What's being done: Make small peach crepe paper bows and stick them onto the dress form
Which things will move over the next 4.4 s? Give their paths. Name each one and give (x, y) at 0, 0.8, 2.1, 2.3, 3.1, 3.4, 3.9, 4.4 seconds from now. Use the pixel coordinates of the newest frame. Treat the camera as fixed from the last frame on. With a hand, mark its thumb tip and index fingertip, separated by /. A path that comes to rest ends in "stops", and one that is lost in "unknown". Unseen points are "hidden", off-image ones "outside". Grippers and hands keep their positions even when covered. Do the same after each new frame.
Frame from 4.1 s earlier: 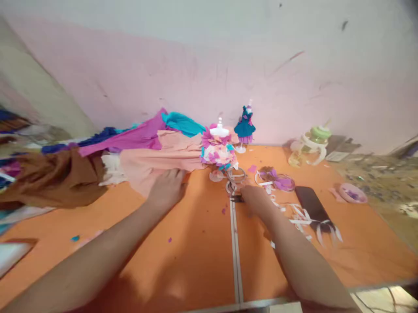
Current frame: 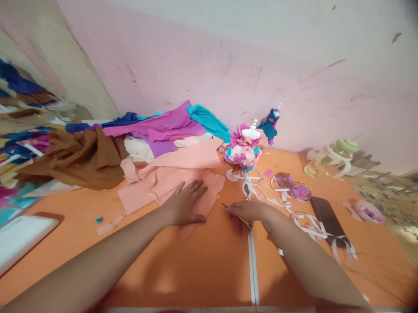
large peach crepe paper sheet: (173, 178) (174, 184) (177, 183) (177, 186) (180, 185) (179, 185) (180, 188) (179, 188)
black and yellow thread snips: (238, 217) (235, 224) (227, 223) (224, 222) (224, 225) stops
left hand: (206, 222)/(208, 190) (205, 220)/(214, 214) (202, 217)/(211, 213) (201, 218)/(210, 215) (202, 220)/(210, 218) stops
right hand: (227, 211)/(230, 221) (226, 214)/(230, 227) (217, 208)/(218, 226) (216, 208)/(217, 226) (216, 215)/(215, 228) (215, 212)/(214, 231) (213, 214)/(213, 231) (216, 212)/(221, 231)

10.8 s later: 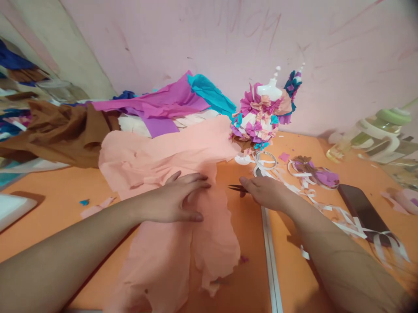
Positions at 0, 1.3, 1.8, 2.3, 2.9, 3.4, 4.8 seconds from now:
large peach crepe paper sheet: (171, 183) (172, 193) (171, 196) (172, 194) stops
black and yellow thread snips: (243, 189) (242, 203) (243, 202) (237, 205) (235, 209) (229, 213) (220, 220)
left hand: (204, 217)/(212, 185) (216, 241)/(224, 199) (224, 248)/(224, 192) (221, 248)/(223, 198) (213, 245)/(222, 195) (215, 246)/(223, 196) (218, 253)/(226, 201)
right hand: (240, 180)/(244, 198) (246, 191)/(254, 203) (247, 191)/(256, 201) (242, 196)/(249, 206) (242, 203)/(245, 207) (236, 213)/(238, 215) (227, 216)/(227, 215)

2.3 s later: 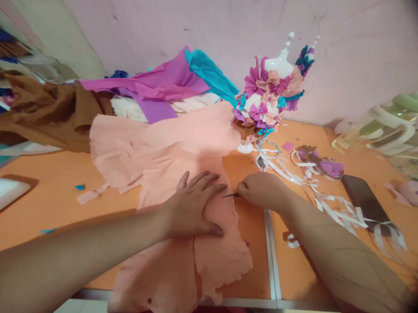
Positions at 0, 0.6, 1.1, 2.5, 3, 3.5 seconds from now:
black and yellow thread snips: (239, 194) (237, 198) (231, 201) (222, 208) stops
left hand: (222, 235)/(225, 186) (214, 232)/(223, 184) (216, 233)/(225, 184) (219, 239)/(227, 190) (221, 240)/(228, 188) (220, 237)/(228, 187)
right hand: (245, 185)/(251, 195) (244, 191)/(247, 196) (238, 202)/(239, 203) (229, 204)/(228, 203) unknown

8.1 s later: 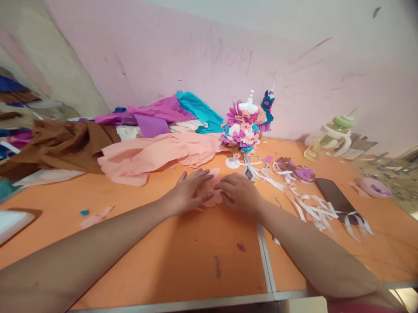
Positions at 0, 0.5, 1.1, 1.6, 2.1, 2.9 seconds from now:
black and yellow thread snips: (225, 191) (229, 182) (232, 174) (224, 192) (223, 182) (219, 185)
small peach crepe paper piece: (210, 189) (211, 191) (210, 192) (208, 206) (196, 174) (195, 177)
left hand: (211, 197)/(213, 177) (204, 185)/(204, 180) (211, 198)/(204, 178) (211, 199)/(209, 190) (198, 170)/(196, 170) (200, 171)/(202, 173)
right hand: (224, 193)/(219, 189) (233, 181)/(230, 178) (229, 179)/(234, 173) (220, 192)/(218, 188) (224, 180)/(224, 191) (217, 187)/(218, 193)

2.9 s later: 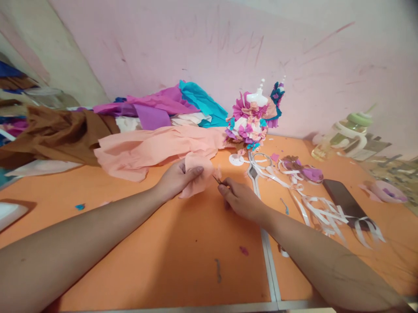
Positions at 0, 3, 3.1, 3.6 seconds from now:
small peach crepe paper piece: (197, 175) (198, 187) (199, 187) (200, 190)
left hand: (203, 169)/(204, 170) (212, 179)/(216, 182) (211, 180)/(216, 183) (213, 183)/(222, 184)

